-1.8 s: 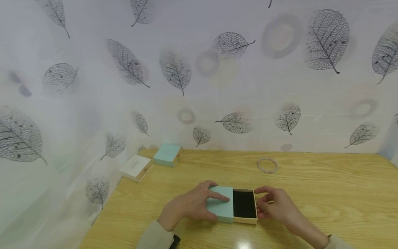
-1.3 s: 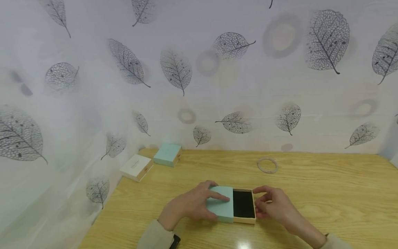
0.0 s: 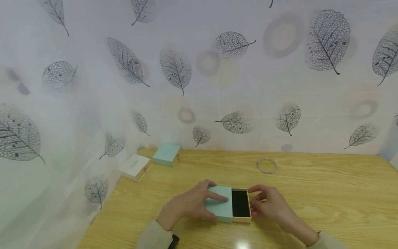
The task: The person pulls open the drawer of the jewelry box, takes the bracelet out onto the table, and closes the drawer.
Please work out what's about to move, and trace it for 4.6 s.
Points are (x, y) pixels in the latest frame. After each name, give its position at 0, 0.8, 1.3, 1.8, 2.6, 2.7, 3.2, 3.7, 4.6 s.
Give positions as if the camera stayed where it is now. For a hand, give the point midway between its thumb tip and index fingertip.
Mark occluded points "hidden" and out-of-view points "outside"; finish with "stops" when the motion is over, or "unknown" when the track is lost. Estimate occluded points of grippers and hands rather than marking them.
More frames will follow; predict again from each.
right hand: (250, 198) (248, 198) (247, 198) (245, 198) (243, 197) (243, 197) (242, 197) (241, 197) (238, 197)

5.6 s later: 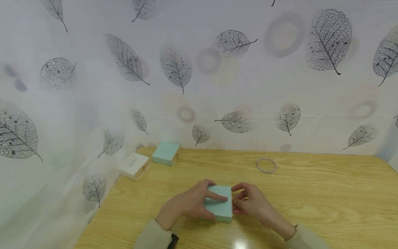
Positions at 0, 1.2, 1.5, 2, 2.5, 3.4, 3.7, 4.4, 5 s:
light blue jewelry box: (220, 204) (220, 204) (219, 204) (219, 204) (219, 204) (224, 196) (226, 193) (230, 187) (233, 183)
left hand: (222, 210) (222, 210) (221, 210) (222, 210) (222, 211) (225, 204) (227, 201) (231, 195) (234, 191)
right hand: (232, 197) (231, 197) (231, 197) (231, 197) (239, 197) (272, 199) (276, 199) (279, 202) (280, 203)

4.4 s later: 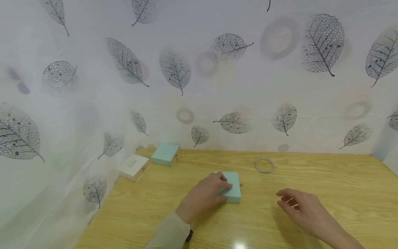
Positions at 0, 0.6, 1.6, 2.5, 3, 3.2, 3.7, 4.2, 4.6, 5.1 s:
light blue jewelry box: (228, 187) (232, 183) (236, 178) (239, 173) (240, 171) (240, 171) (241, 169) (242, 168) (242, 166) (242, 163)
left hand: (230, 194) (233, 190) (237, 185) (240, 180) (241, 178) (241, 177) (242, 175) (242, 173) stops

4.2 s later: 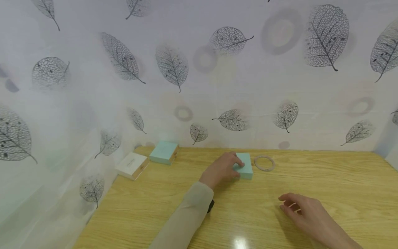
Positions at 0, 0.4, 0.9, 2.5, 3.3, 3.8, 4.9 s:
left hand: (242, 171) (243, 170) (243, 168) (242, 165) (240, 164) (229, 163) (187, 157)

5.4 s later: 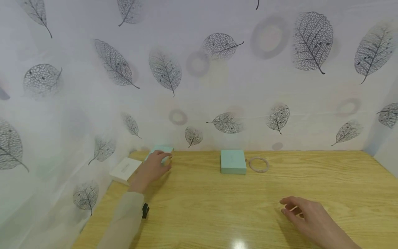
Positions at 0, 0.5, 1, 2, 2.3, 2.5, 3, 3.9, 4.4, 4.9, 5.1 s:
light blue jewelry box: (159, 156) (159, 156) (160, 160) (166, 173) (166, 173) (166, 174) (167, 180) (188, 198) (198, 202) (207, 206) (209, 207)
left hand: (170, 161) (168, 164) (170, 168) (173, 175) (172, 174) (172, 175) (174, 182) (196, 201) (206, 206) (216, 210) (218, 210)
right hand: (282, 210) (282, 209) (281, 210) (280, 211) (281, 211) (282, 211) (279, 211) (257, 197) (247, 201) (234, 204) (231, 205)

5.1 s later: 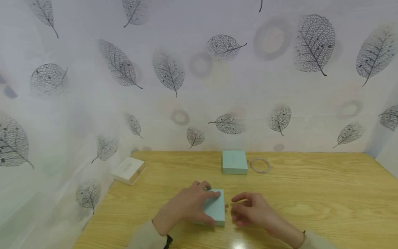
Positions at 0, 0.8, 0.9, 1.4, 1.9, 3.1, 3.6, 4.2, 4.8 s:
light blue jewelry box: (211, 207) (217, 210) (217, 210) (218, 209) (219, 209) stops
right hand: (233, 205) (230, 207) (230, 207) (231, 207) (234, 205) (240, 205) (242, 206) (244, 206) (246, 205)

